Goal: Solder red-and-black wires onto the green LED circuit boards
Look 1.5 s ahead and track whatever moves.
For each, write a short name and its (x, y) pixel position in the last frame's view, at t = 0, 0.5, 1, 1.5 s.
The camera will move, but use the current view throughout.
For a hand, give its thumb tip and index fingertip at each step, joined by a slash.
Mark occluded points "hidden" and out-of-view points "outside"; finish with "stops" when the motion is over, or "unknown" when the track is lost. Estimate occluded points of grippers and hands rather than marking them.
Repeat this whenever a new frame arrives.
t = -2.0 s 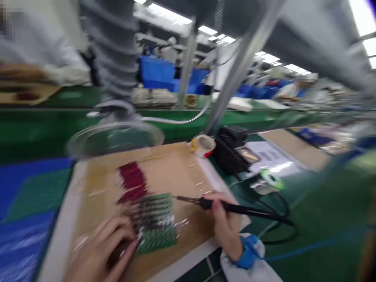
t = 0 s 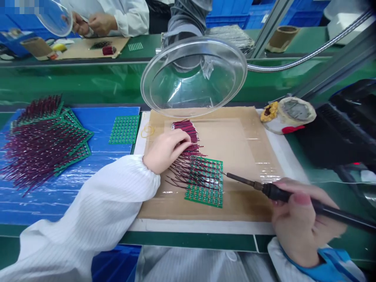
black soldering iron: (297, 200) (289, 207) (260, 209) (256, 211)
left hand: (191, 144)/(191, 145) (194, 181)/(196, 183) (189, 190)/(188, 192) (190, 189)/(189, 191)
right hand: (290, 190)/(278, 189) (281, 196)/(267, 194) (243, 197)/(237, 198) (241, 200)/(236, 199)

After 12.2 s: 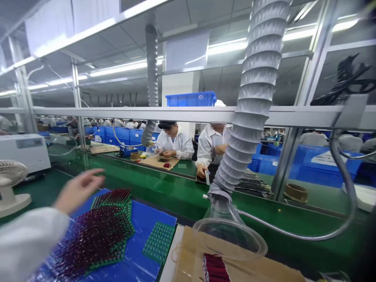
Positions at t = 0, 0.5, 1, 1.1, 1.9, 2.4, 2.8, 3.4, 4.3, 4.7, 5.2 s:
left hand: (125, 190)/(122, 183) (134, 219)/(135, 216) outside outside outside outside outside outside outside outside outside

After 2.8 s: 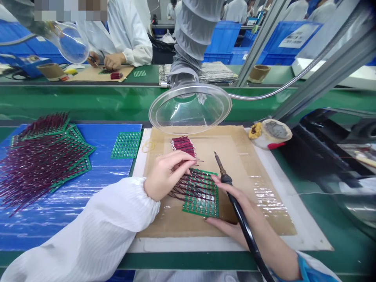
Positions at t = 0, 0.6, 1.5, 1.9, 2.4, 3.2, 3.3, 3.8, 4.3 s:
black soldering iron: (238, 208) (265, 204) (273, 212) (260, 215) (258, 216) (271, 213) (275, 216) (285, 216) (288, 219)
left hand: (193, 163)/(197, 163) (214, 194)/(218, 194) (193, 200)/(192, 204) (192, 199)/(192, 203) (193, 200)/(191, 203) (193, 200)/(192, 203) (194, 193)/(191, 195) (189, 158)/(188, 160) (196, 184)/(198, 185)
right hand: (213, 216)/(217, 184) (229, 199)/(245, 181) (269, 204)/(252, 203) (244, 208)/(237, 206) (248, 207)/(240, 206) (269, 205)/(256, 205) (271, 204)/(257, 203) (275, 206)/(264, 205) (281, 209)/(266, 209)

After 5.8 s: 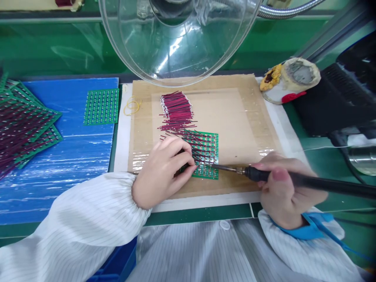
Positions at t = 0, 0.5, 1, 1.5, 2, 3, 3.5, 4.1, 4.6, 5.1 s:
black soldering iron: (282, 178) (301, 176) (301, 174) (311, 178) (287, 180) (281, 179) (300, 171) (348, 126) (327, 137) (306, 175)
left hand: (194, 165)/(193, 168) (184, 118)/(182, 119) (181, 114)/(187, 113) (200, 154)/(204, 153) (199, 165)/(199, 168) (198, 165)/(199, 168) (199, 165)/(198, 168) (187, 120)/(186, 122) (185, 119)/(189, 117) (206, 157)/(208, 159)
right hand: (268, 167)/(255, 167) (291, 164)/(270, 166) (291, 163)/(272, 164) (304, 166)/(281, 168) (264, 171)/(255, 170) (262, 170)/(255, 169) (303, 159)/(277, 162) (319, 110)/(330, 90) (300, 129)/(313, 108) (297, 164)/(278, 163)

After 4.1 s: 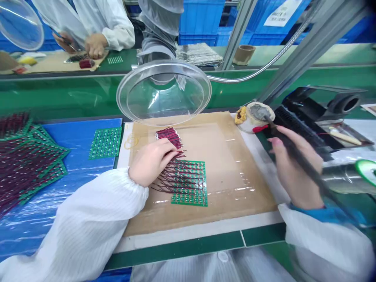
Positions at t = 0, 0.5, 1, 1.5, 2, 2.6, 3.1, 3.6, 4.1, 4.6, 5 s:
black soldering iron: (297, 155) (280, 166) (272, 199) (263, 203) (258, 204) (259, 205) (268, 201) (271, 200) (275, 202) (281, 204) (269, 205)
left hand: (177, 151)/(177, 152) (175, 151)/(178, 149) (193, 185)/(195, 186) (193, 193)/(194, 196) (194, 193)/(194, 196) (194, 192)/(193, 196) (178, 155)/(178, 153) (176, 151)/(177, 151) (171, 149)/(172, 149) (197, 192)/(201, 189) (198, 193)/(199, 195)
right hand: (275, 142)/(278, 128) (261, 159)/(267, 143) (264, 188)/(251, 188) (246, 196)/(239, 196) (244, 197)/(238, 196) (247, 197)/(240, 195) (263, 192)/(252, 193) (262, 190)/(252, 191) (266, 192)/(254, 192) (275, 193)/(261, 195) (254, 194)/(246, 195)

